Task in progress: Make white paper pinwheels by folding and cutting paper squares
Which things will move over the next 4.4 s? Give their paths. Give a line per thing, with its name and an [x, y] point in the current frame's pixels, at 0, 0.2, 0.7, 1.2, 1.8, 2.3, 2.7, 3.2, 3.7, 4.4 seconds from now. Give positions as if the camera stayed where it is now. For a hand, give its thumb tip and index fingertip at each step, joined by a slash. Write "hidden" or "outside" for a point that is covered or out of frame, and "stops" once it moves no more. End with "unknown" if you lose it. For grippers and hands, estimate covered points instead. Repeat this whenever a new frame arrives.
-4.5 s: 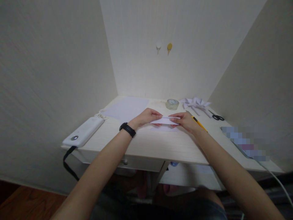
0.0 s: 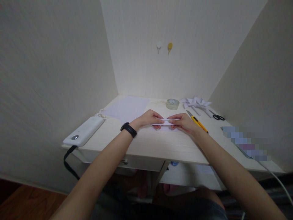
left hand: [165, 123]/[164, 122] [165, 122]/[164, 121] [164, 120]/[165, 118] [164, 119]/[165, 115] stops

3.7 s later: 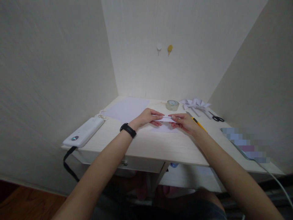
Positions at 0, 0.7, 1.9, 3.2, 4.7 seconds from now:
white paper rolled into a stick: [167, 119] [166, 120] [165, 121] [164, 122] [170, 101]
yellow utility knife: [197, 123] [197, 123] [197, 123] [197, 123] [190, 118]
left hand: [164, 119]/[165, 116] [163, 119]/[164, 117] [164, 121]/[163, 119] [164, 123]/[164, 122] [169, 107]/[169, 105]
right hand: [171, 118]/[168, 116] [170, 120]/[169, 117] [167, 122]/[168, 118] [166, 122]/[166, 120] [188, 117]/[192, 118]

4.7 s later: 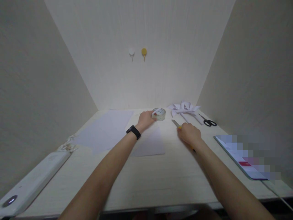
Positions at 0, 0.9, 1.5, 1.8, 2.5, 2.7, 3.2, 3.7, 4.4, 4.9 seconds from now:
white paper rolled into a stick: [156, 112] [148, 111] [152, 113] [153, 113] [152, 113] [152, 113] [154, 115] [148, 114] [151, 114] [151, 114]
yellow utility knife: [181, 130] [158, 113] [160, 114] [160, 114] [169, 118] [168, 119] [166, 117] [171, 119] [174, 127] [172, 128]
left hand: [156, 119]/[155, 115] [150, 119]/[149, 119] [156, 120]/[153, 120] [157, 119]/[153, 120] [154, 120]/[153, 120] [153, 121]/[153, 121] [154, 122]/[154, 123] [151, 123]/[149, 122] [153, 122]/[152, 122] [153, 122]/[152, 121]
right hand: [179, 128]/[183, 128] [157, 118]/[157, 115] [158, 118]/[158, 118] [157, 118]/[158, 118] [159, 113]/[159, 115] [159, 115]/[161, 119] [158, 115]/[161, 120] [160, 112]/[162, 113] [166, 126]/[167, 126] [164, 126]/[165, 126]

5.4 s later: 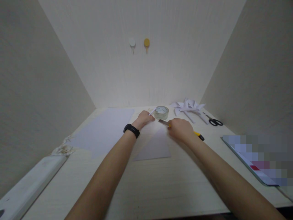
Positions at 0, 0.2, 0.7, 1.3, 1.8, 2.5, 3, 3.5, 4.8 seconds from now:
white paper rolled into a stick: [152, 112] [152, 112] [149, 113] [144, 113] [138, 122] [149, 129] [145, 127] [154, 139] [155, 138]
yellow utility knife: [179, 129] [175, 114] [171, 115] [191, 133] [186, 128] [192, 140] stops
small piece of clear tape: hidden hidden hidden [152, 124] [148, 129] [154, 136] [156, 131] [155, 129] [155, 133]
left hand: [154, 121]/[153, 120] [153, 121]/[152, 120] [148, 122]/[147, 121] [150, 124]/[148, 124] [147, 133]/[146, 132] [154, 139]/[153, 139] [152, 137]/[150, 132] [151, 139]/[151, 139] [153, 138]/[154, 143]
right hand: [170, 127]/[172, 126] [168, 120]/[170, 116] [165, 119]/[162, 112] [184, 125]/[188, 123] [182, 127]/[186, 127] [152, 136]/[154, 136] [160, 132]/[162, 133] [152, 137]/[158, 123] [157, 138]/[159, 138]

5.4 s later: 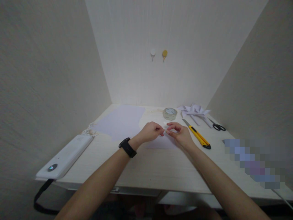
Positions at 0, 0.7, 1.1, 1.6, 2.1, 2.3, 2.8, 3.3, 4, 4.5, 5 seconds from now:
left hand: [163, 130]/[164, 136] [164, 131]/[165, 132] [164, 131]/[165, 131] [165, 132]/[165, 130] [166, 132]/[166, 134] [164, 129]/[164, 130] [164, 131]/[161, 137] [165, 132]/[165, 132] [164, 130]/[163, 130] [166, 129]/[168, 127] [167, 130]/[170, 129]

